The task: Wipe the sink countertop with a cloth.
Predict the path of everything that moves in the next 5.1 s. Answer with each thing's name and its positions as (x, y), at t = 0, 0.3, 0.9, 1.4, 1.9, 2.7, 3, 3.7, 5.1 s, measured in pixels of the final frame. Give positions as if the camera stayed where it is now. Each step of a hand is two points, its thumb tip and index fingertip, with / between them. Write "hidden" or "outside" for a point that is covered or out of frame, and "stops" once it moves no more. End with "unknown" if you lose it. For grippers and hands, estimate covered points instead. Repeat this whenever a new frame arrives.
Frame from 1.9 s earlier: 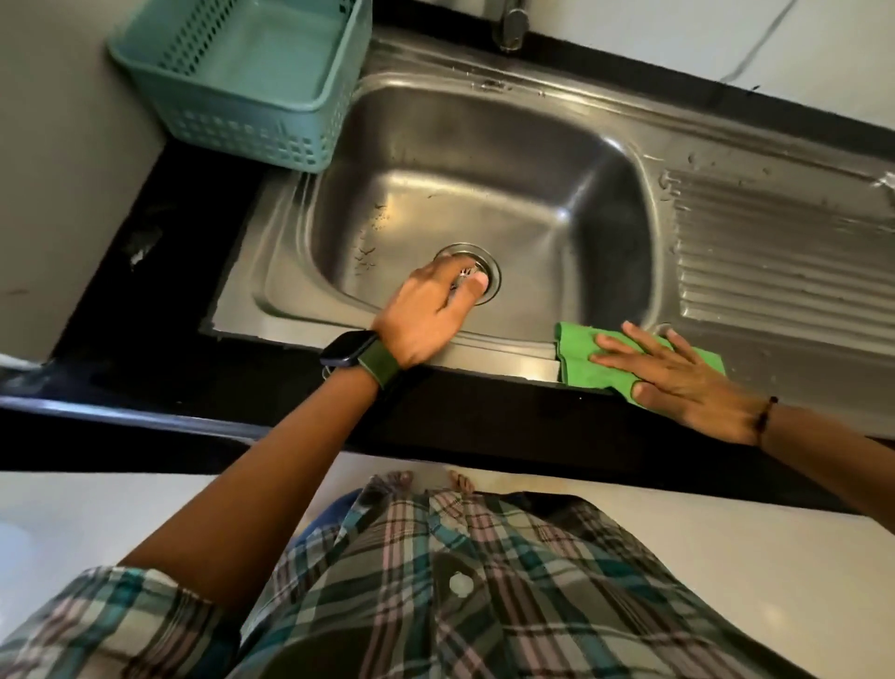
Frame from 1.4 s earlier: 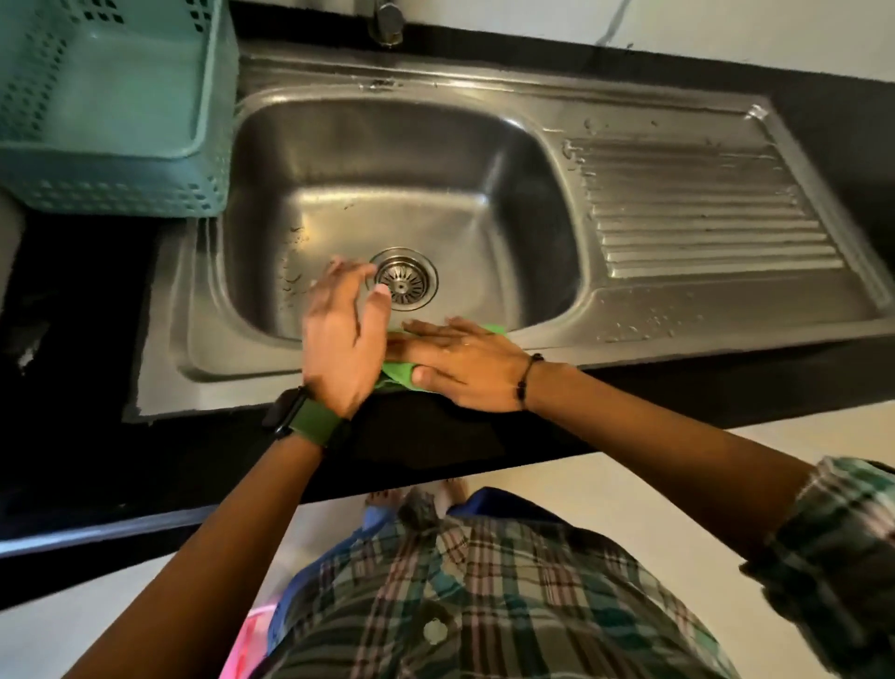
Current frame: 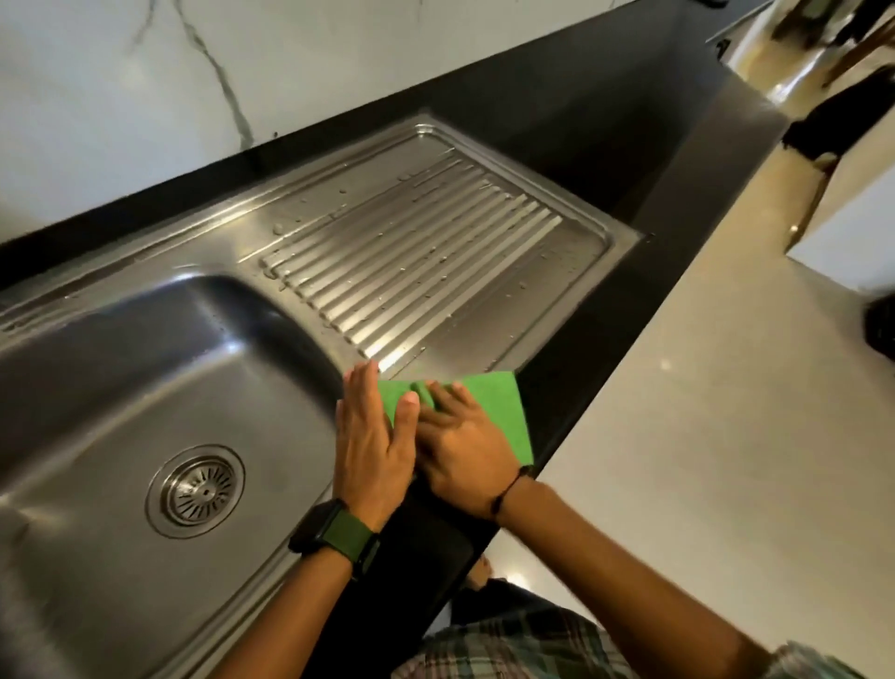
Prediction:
green cleaning cloth: (468, 410) (451, 379) (462, 385) (469, 334) (472, 334) (440, 359) (469, 333) (438, 361) (377, 291)
left hand: (408, 393)/(378, 355) (425, 402)/(383, 353) (432, 389)/(383, 340) (438, 367)/(385, 325) (425, 356)/(393, 317) (407, 351)/(378, 317) (409, 352)/(377, 321) (415, 348)/(370, 322) (327, 272)/(297, 257)
right hand: (410, 446)/(394, 408) (411, 398)/(397, 355) (414, 428)/(387, 389) (442, 358)/(420, 330) (458, 334)/(438, 329) (436, 383)/(383, 358) (483, 336)/(436, 325) (439, 386)/(405, 394) (335, 334)/(310, 279)

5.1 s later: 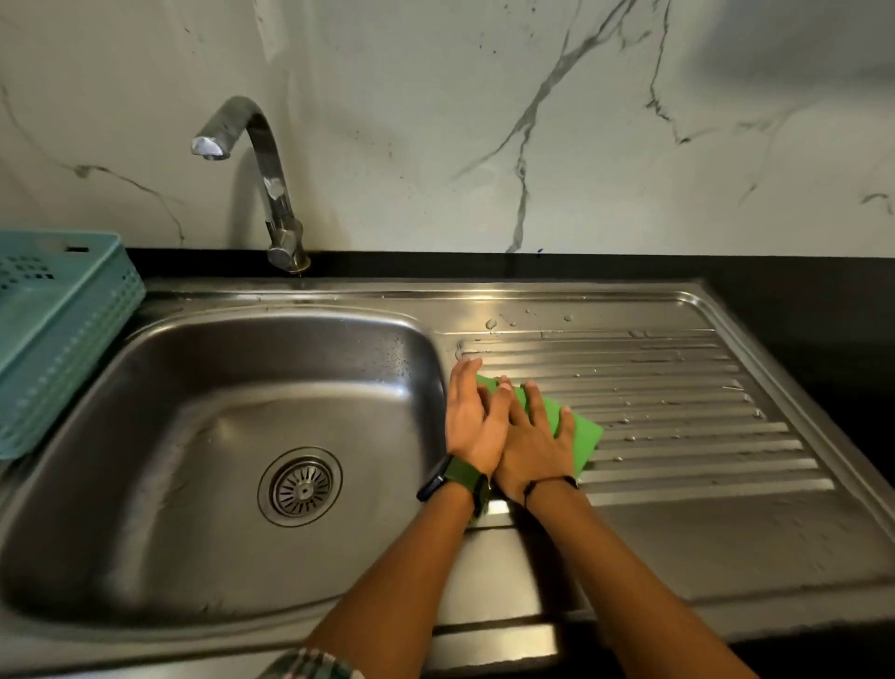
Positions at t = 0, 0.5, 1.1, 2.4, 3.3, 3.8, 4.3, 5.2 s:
green cleaning cloth: (538, 427) (542, 449) (533, 428) (509, 406) (511, 384) (581, 380) (526, 389) (525, 419)
left hand: (502, 384)/(486, 356) (490, 383)/(472, 352) (483, 389)/(471, 354) (484, 377)/(461, 350) (486, 378)/(464, 353) stops
right hand: (474, 441)/(486, 380) (488, 451)/(484, 407) (483, 432)/(484, 390) (462, 388)/(458, 348) (470, 359)/(472, 329) (552, 351)/(554, 325) (484, 364)/(495, 332) (483, 398)/(492, 355)

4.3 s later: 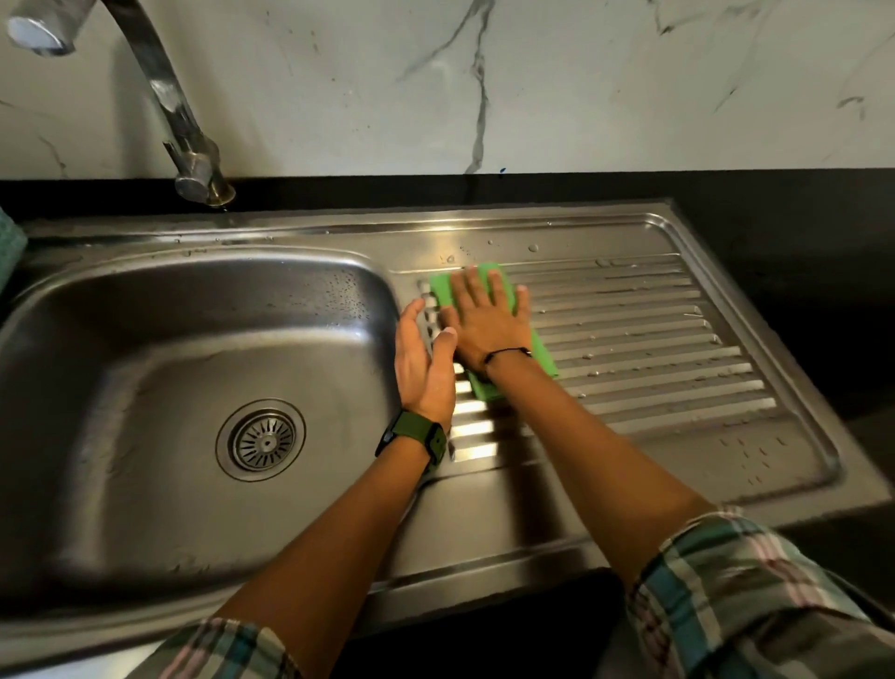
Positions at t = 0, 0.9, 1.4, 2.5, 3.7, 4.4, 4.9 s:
green cleaning cloth: (491, 329) (490, 361) (613, 355) (636, 380) (506, 413) (564, 424) (627, 421)
left hand: (452, 329)/(430, 296) (454, 328)/(431, 299) (453, 330)/(433, 301) (459, 333)/(444, 306) (455, 333)/(443, 306) (457, 372)/(449, 345) (469, 390)/(454, 352)
right hand: (446, 306)/(457, 269) (446, 342)/(454, 296) (583, 330)/(595, 299) (590, 351)/(611, 321) (458, 395)/(469, 348) (520, 410)/(532, 363) (600, 410)/(604, 366)

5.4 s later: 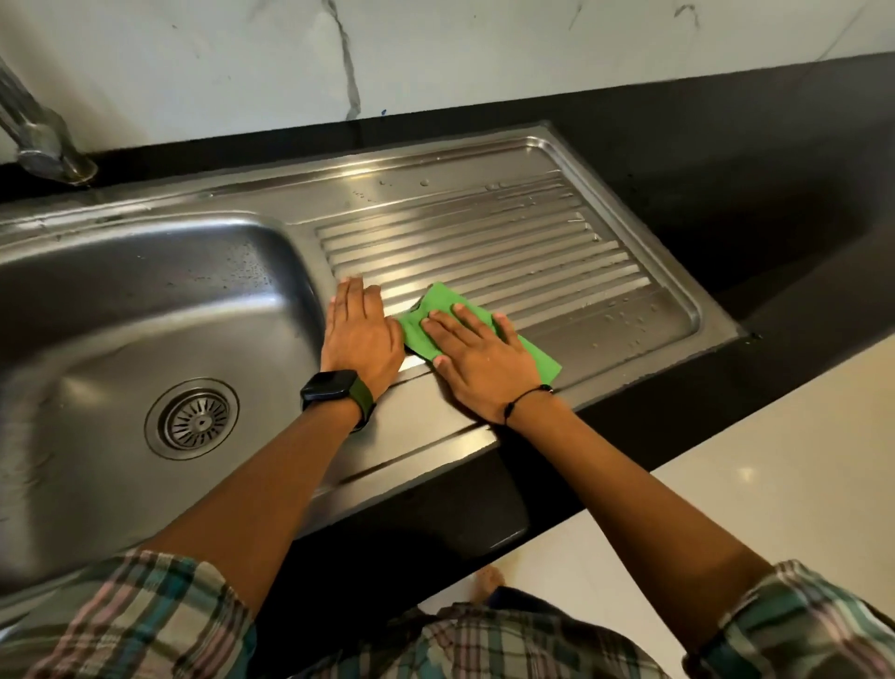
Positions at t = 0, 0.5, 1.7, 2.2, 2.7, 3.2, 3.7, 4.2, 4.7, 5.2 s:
green cleaning cloth: (475, 343) (607, 293) (627, 279) (529, 301) (626, 275) (569, 296) (628, 267) (511, 292) (612, 246) (522, 278)
left hand: (387, 315)/(371, 280) (415, 307)/(394, 272) (470, 292)/(436, 276) (465, 287)/(440, 271) (467, 287)/(444, 271) (471, 279)/(442, 267) (463, 277)/(441, 268) (460, 259)/(441, 264) (456, 258)/(436, 251) (462, 243)/(438, 240)
right hand: (435, 353)/(424, 312) (595, 292)/(582, 263) (618, 279)/(616, 251) (507, 321)/(491, 286) (618, 275)/(612, 250) (524, 292)/(534, 271) (612, 250)/(604, 230) (465, 296)/(446, 256) (592, 235)/(592, 212) (476, 288)/(469, 241)

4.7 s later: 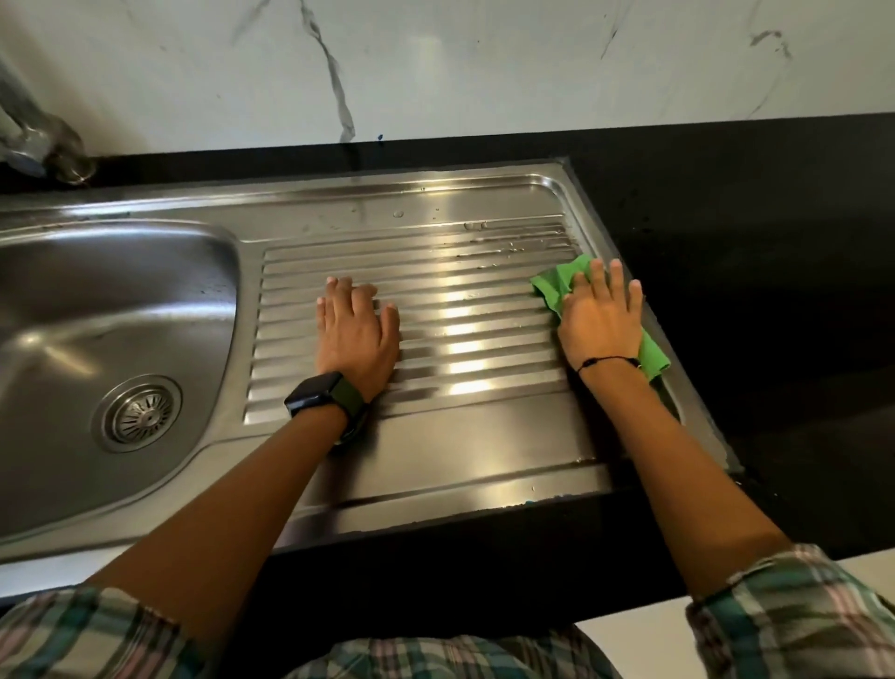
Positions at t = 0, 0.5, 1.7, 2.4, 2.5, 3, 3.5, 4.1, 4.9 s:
green cleaning cloth: (598, 315) (469, 336) (459, 297) (599, 279) (591, 277) (423, 289) (573, 254) (411, 262) (475, 251)
left hand: (384, 302)/(374, 290) (388, 288)/(378, 279) (369, 267)/(354, 260) (358, 263)/(351, 258) (361, 262)/(354, 259) (354, 254)/(353, 260) (349, 258)/(344, 256) stops
right hand: (573, 298)/(583, 271) (408, 339)/(413, 285) (419, 297)/(410, 264) (583, 268)/(580, 239) (580, 268)/(577, 242) (371, 275)/(368, 254) (548, 249)/(543, 222) (369, 238)/(365, 235) (496, 236)/(503, 230)

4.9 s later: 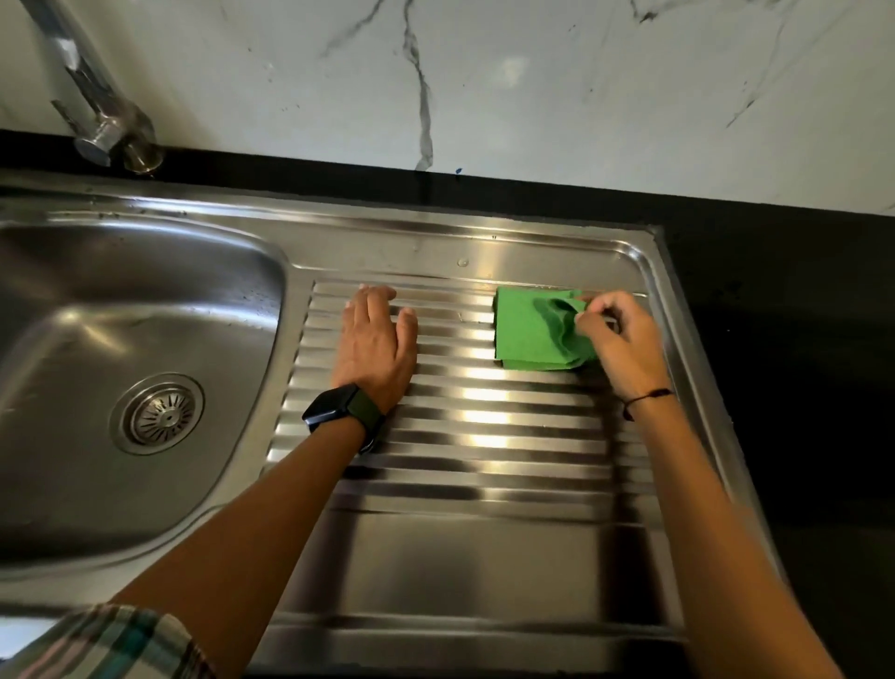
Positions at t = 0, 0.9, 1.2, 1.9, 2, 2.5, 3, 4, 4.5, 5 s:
green cleaning cloth: (543, 329) (444, 304) (616, 307) (434, 243) (416, 241) (310, 225) (375, 237) (405, 231) (178, 220) (2, 191)
left hand: (405, 308)/(397, 300) (379, 305)/(372, 296) (375, 285)/(362, 265) (349, 257)/(336, 241) (341, 254)/(328, 238) (325, 251)/(298, 229) (332, 262)/(313, 237) (316, 251)/(305, 229) (46, 246)/(32, 210) outside
right hand: (571, 316)/(581, 313) (439, 315)/(425, 294) (615, 319)/(610, 293) (397, 265)/(418, 229) (378, 266)/(399, 229) (291, 259)/(279, 238) (363, 254)/(353, 238) (387, 246)/(393, 234) (180, 254)/(163, 232) outside

